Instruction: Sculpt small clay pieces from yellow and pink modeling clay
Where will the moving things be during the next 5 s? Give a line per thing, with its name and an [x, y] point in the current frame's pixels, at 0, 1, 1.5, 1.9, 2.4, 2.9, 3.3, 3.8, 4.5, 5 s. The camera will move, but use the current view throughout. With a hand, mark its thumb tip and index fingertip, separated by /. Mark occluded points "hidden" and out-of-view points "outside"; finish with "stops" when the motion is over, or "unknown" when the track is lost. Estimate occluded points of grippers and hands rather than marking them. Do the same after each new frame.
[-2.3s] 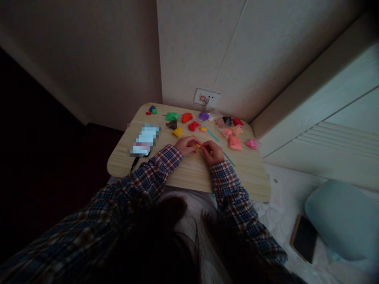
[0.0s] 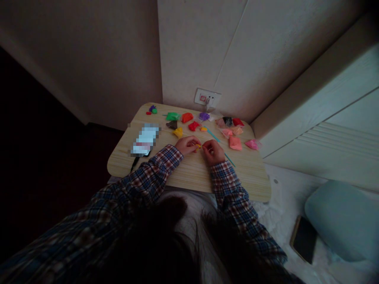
right hand: [202, 146]/[203, 146] [201, 147]/[202, 146] [201, 147]/[203, 147] [202, 146]/[203, 147] [202, 146]/[204, 146] [210, 143]/[212, 144] [209, 145]/[211, 145] unknown

